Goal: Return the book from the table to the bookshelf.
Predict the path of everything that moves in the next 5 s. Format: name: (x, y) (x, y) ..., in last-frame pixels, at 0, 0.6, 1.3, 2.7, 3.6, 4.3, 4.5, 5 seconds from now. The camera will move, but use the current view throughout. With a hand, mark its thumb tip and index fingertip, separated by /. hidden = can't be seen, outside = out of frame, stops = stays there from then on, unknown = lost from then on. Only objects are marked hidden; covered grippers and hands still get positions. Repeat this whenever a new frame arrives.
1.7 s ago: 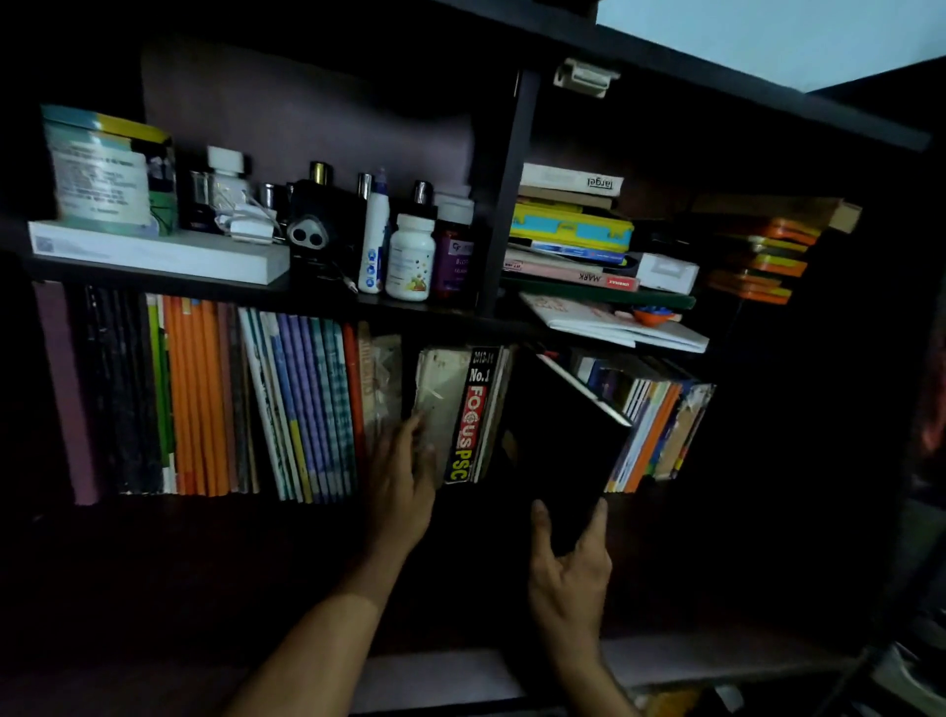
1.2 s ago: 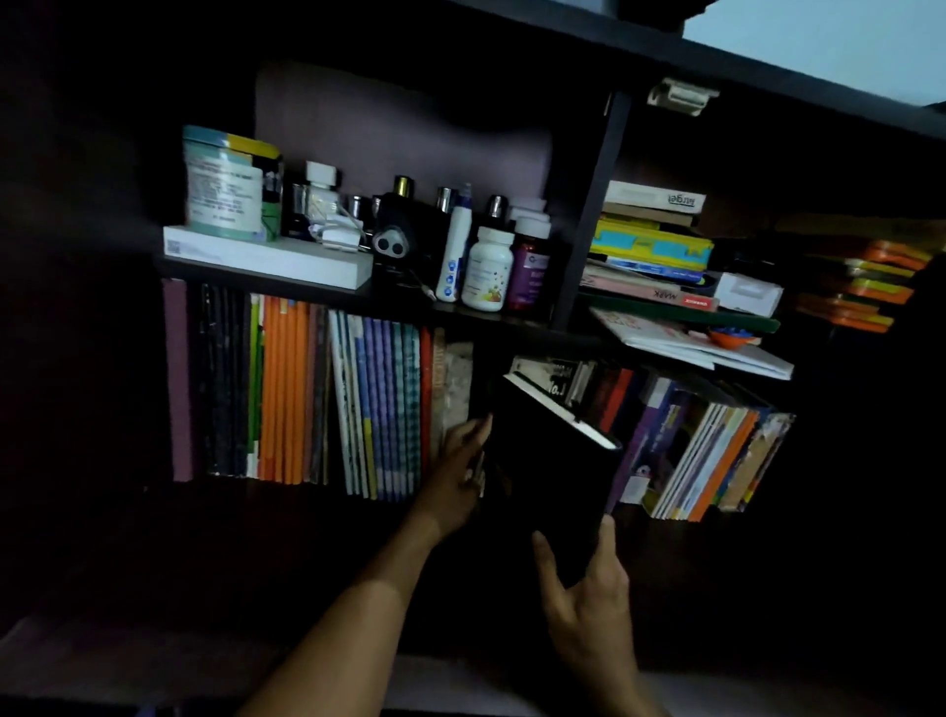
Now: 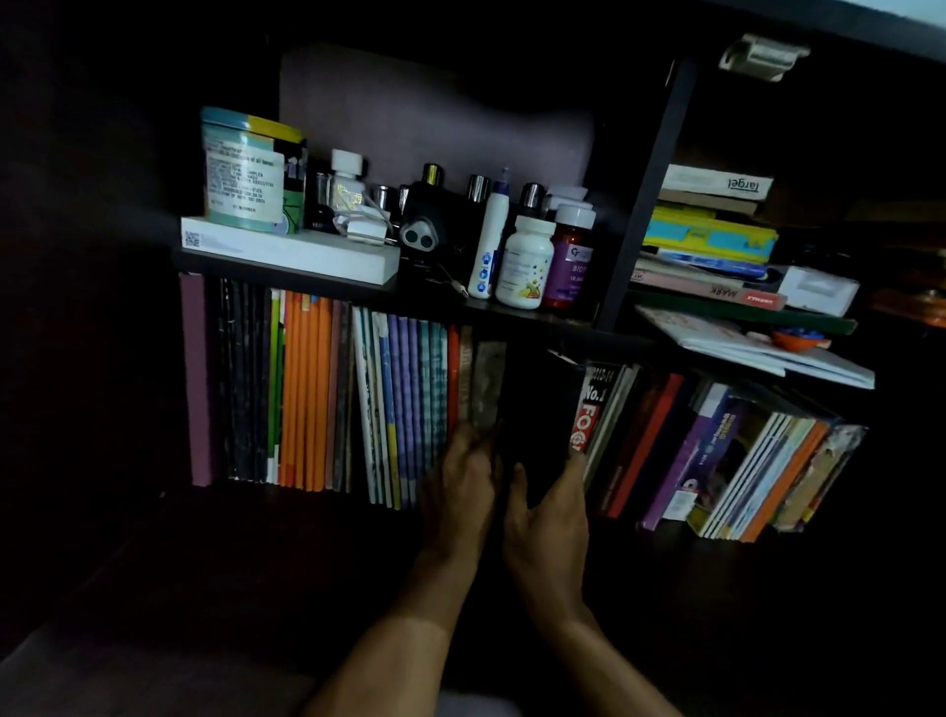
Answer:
black hardcover book: (535, 426) (521, 432) (516, 413) hidden hidden (521, 419) stops
rainbow-striped notebook: hidden hidden hidden hidden hidden outside (469, 654) (456, 667)
blue, orange and white Classmate notebook: hidden hidden hidden hidden outside outside outside (493, 640)
left hand: (505, 446)/(500, 423) (471, 444)/(375, 373) (459, 441)/(382, 382) outside unknown
right hand: (519, 465)/(545, 444) (490, 491)/(524, 451) (490, 459)/(511, 486) outside unknown

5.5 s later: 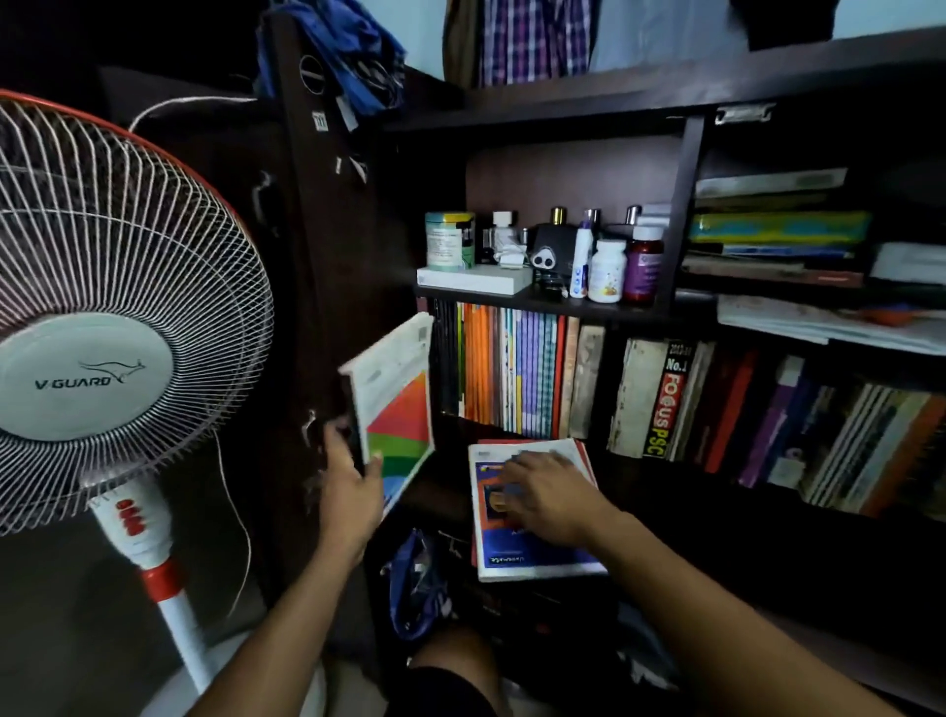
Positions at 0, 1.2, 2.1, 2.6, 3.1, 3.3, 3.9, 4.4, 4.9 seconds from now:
rainbow-striped notebook: (395, 417) (411, 378) (443, 376) (438, 375) (447, 369) (443, 373) (454, 351) stops
blue, orange and white Classmate notebook: (535, 510) (592, 483) stops
left hand: (375, 455)/(346, 416) (411, 422)/(393, 415) (425, 419)/(407, 402) (437, 407)/(434, 415) (442, 419)/(439, 406) (443, 416)/(431, 419) (448, 394)/(446, 386) (461, 393)/(466, 395) (474, 397)/(474, 386)
right hand: (503, 496)/(499, 478) (465, 405)/(443, 370) (478, 390)/(467, 369) (463, 412)/(469, 377) (458, 429)/(467, 413) (451, 419)/(458, 400) (452, 404)/(452, 393) (460, 390)/(458, 394) (462, 394)/(462, 375)

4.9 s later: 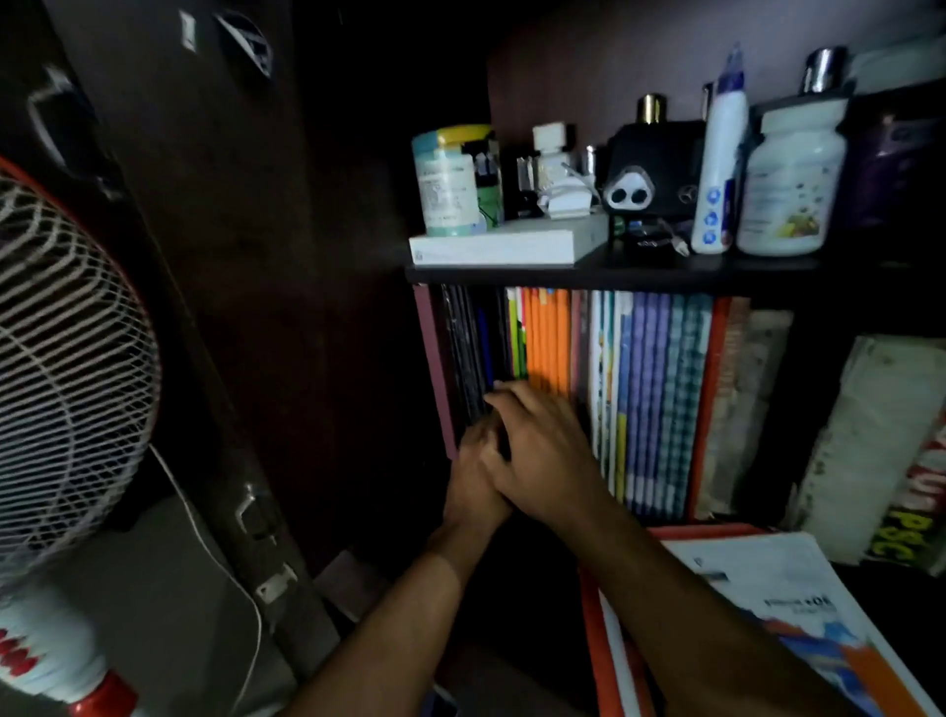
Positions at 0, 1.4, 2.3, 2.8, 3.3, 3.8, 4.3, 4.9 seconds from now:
blue, orange and white Classmate notebook: (791, 636) (748, 624) (494, 468) (530, 459) (484, 468) (535, 429) (588, 406) (683, 395)
left hand: (516, 441)/(517, 418) (657, 648)/(639, 580) (499, 549)/(467, 505) (509, 583)/(484, 485) (515, 537)/(486, 523) (546, 499)/(524, 473) (571, 448)/(559, 416) (602, 475)/(578, 459)
right hand: (493, 441)/(494, 404) (839, 531)/(810, 503) (620, 556)/(605, 501) (701, 453)/(663, 424) (612, 455)/(599, 387) (583, 467)/(585, 408) (646, 463)/(635, 465) (693, 433)/(708, 403)

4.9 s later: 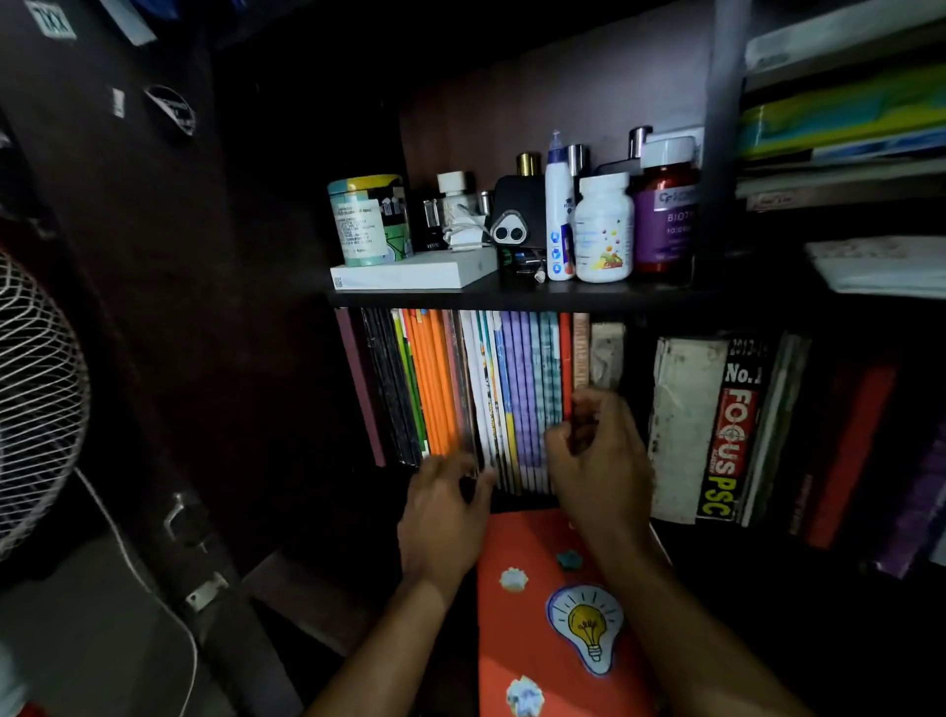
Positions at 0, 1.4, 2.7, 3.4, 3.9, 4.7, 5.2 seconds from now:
red notebook with light bulb cover: (569, 624) (616, 521) (580, 470) (544, 412) (564, 381) stops
left hand: (496, 466)/(482, 456) (563, 351)/(553, 315) (618, 402)/(587, 378) (552, 380)/(513, 340) (560, 364)/(503, 321) (416, 393)/(371, 377) (445, 383)/(399, 350)
right hand: (560, 425)/(571, 400) (597, 401)/(617, 351) (566, 410)/(544, 404) (573, 426)/(562, 387) (580, 424)/(578, 418) (494, 493)/(508, 399) (512, 506)/(514, 402)

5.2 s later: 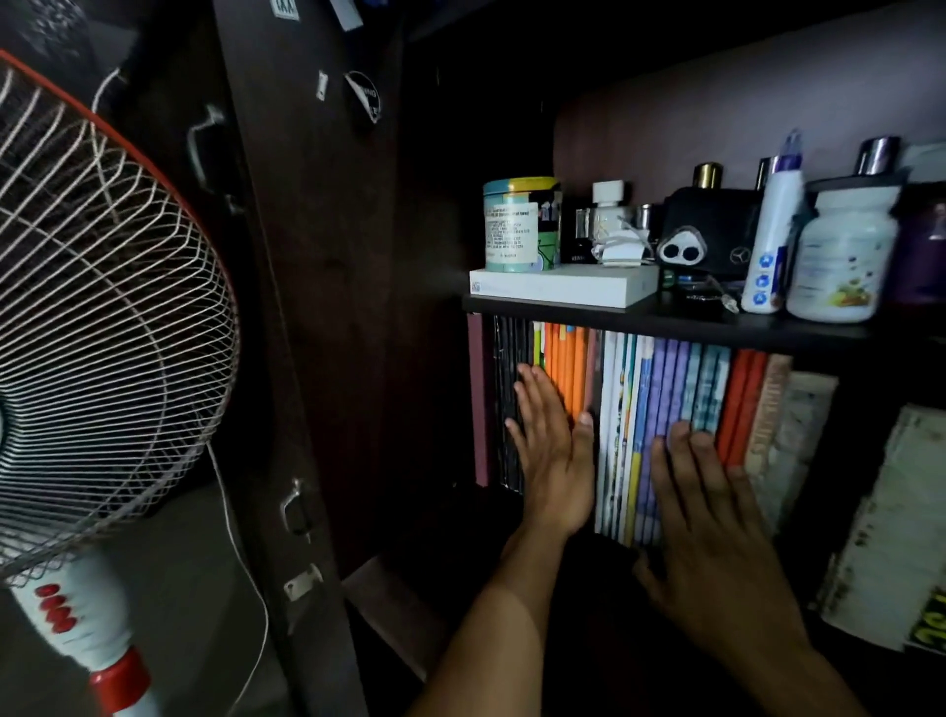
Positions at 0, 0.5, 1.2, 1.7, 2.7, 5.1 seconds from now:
left hand: (580, 411)/(533, 367) (622, 426)/(566, 371) (664, 443)/(637, 378) (711, 562)/(744, 476) (870, 660)/outside outside
right hand: (643, 568)/(662, 447) (617, 553)/(647, 441) (655, 518)/(663, 425) (702, 553)/(743, 463) (928, 635)/outside outside

